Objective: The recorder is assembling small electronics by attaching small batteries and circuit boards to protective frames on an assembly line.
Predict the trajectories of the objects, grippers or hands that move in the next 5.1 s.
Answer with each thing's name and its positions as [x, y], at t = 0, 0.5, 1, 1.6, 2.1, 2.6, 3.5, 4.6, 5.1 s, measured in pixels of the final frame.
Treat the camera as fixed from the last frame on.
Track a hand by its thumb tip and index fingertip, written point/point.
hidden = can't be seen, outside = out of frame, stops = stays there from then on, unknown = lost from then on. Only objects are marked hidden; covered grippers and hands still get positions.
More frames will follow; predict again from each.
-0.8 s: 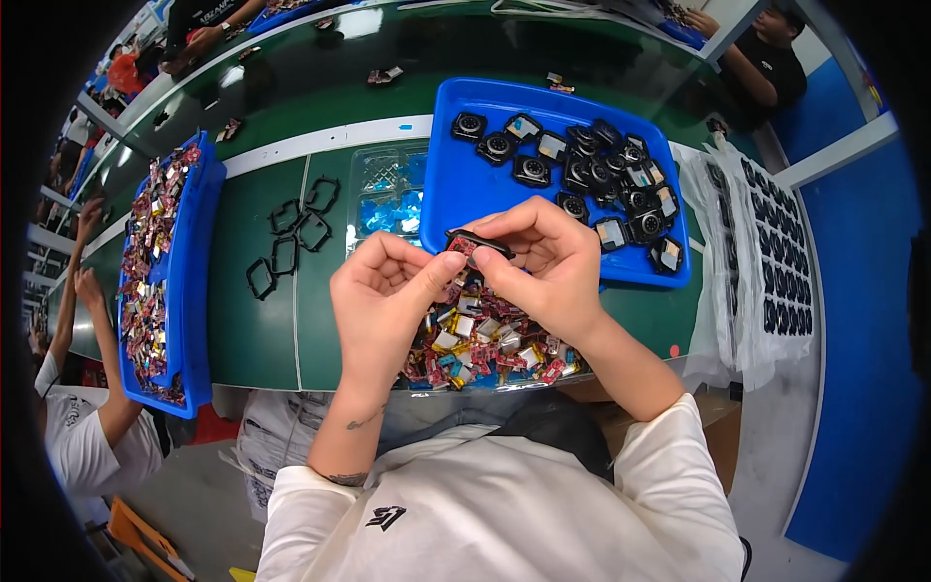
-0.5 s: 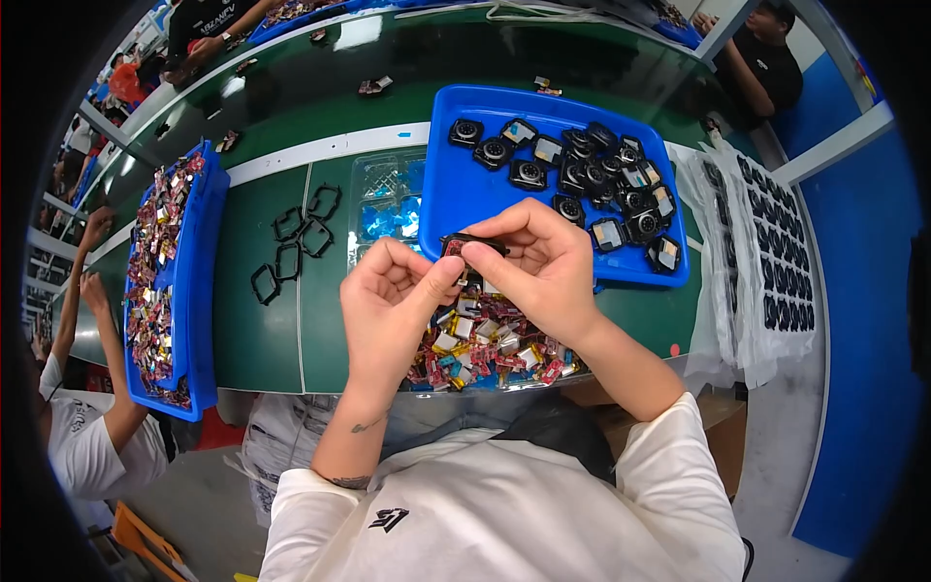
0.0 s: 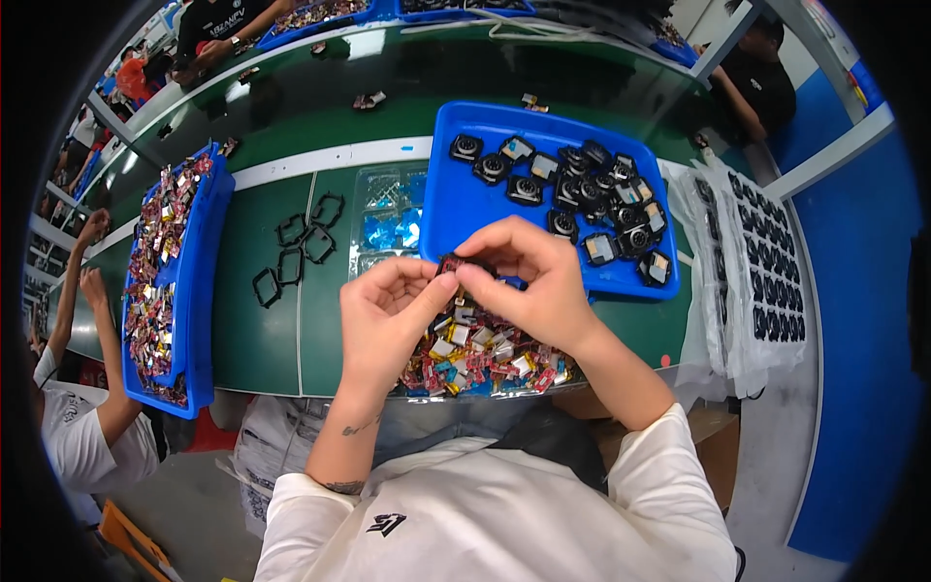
black frame with red circuit board and battery: [463, 271] [493, 356] [609, 111] [575, 116] stops
red circuit board with small battery: hidden hidden hidden [379, 293] [390, 276] [442, 331] [443, 347] [433, 362] [436, 371]
left hand: [450, 280]/[443, 272] [468, 329]/[478, 312] [334, 318]/[336, 309] [355, 301]/[359, 300] [381, 281]/[387, 263] [429, 328]/[434, 311] [431, 352]/[427, 336] [447, 372]/[446, 358] [452, 379]/[448, 367]
right hand: [465, 272]/[464, 252] [509, 345]/[496, 341] [622, 108]/[617, 110] [534, 267]/[531, 248] [464, 307]/[455, 286] [460, 331]/[450, 312] [453, 357]/[449, 336] [463, 364]/[458, 345] [467, 373]/[461, 359]

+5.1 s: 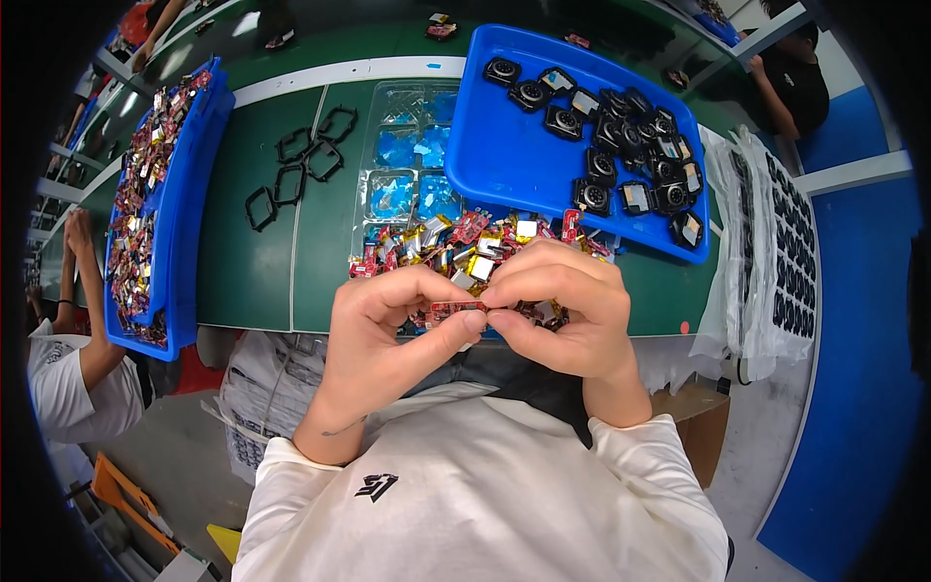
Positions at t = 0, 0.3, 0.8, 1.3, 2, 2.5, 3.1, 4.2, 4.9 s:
red circuit board with small battery: [457, 308] [455, 311] [444, 310] [436, 301] [424, 301] [419, 307] [453, 237] [474, 251] [497, 235]
black square protective frame: [601, 164] [601, 164] [601, 164] [601, 164] [601, 164] [611, 157] [525, 222] [531, 230] [552, 227]
left hand: [476, 320]/[473, 305] [477, 321]/[475, 309] [476, 315]/[467, 304] [474, 307]/[475, 298] [461, 310]/[456, 304] [458, 315]/[456, 312] [500, 230]/[498, 223] [512, 242]/[508, 240] [502, 241]/[497, 225]
right hand: [493, 314]/[492, 296] [492, 315]/[495, 298] [498, 304]/[502, 280] [512, 299]/[511, 274] [581, 235]/[582, 161] [625, 142]/[622, 130] [554, 216]/[551, 186] [544, 240]/[542, 209] [564, 217]/[564, 191]

